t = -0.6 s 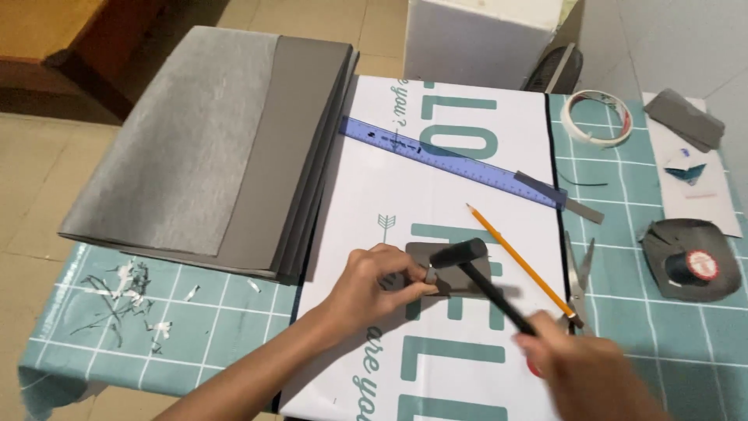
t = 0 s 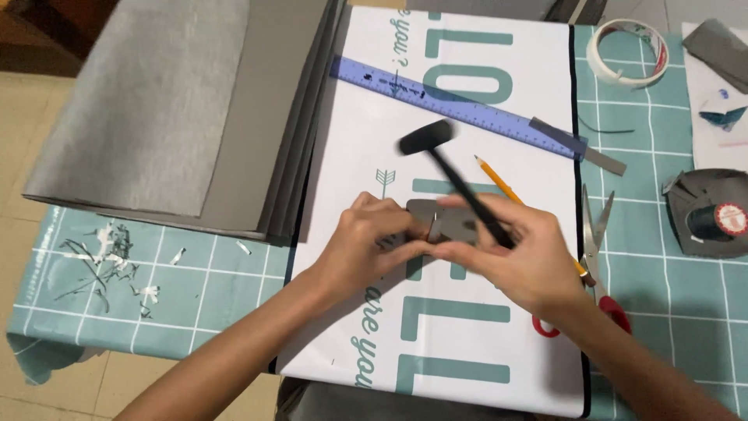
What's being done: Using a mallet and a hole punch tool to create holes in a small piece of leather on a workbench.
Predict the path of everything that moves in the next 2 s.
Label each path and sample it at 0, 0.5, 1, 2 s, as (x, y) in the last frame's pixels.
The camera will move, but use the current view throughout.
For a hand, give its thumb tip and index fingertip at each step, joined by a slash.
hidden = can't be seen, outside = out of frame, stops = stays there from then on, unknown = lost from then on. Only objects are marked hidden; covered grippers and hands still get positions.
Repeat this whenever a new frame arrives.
black mallet: (453, 178) (419, 204) (447, 165) (418, 191)
metal pronged hole punch: (432, 227) (440, 219) (463, 202) (440, 223)
left hand: (434, 252)/(426, 244) (420, 277)/(417, 248) (417, 281)/(422, 254) (398, 265)/(403, 251)
right hand: (444, 247)/(444, 212) (425, 240)/(427, 234) (441, 226)/(443, 222) (423, 245)/(423, 233)

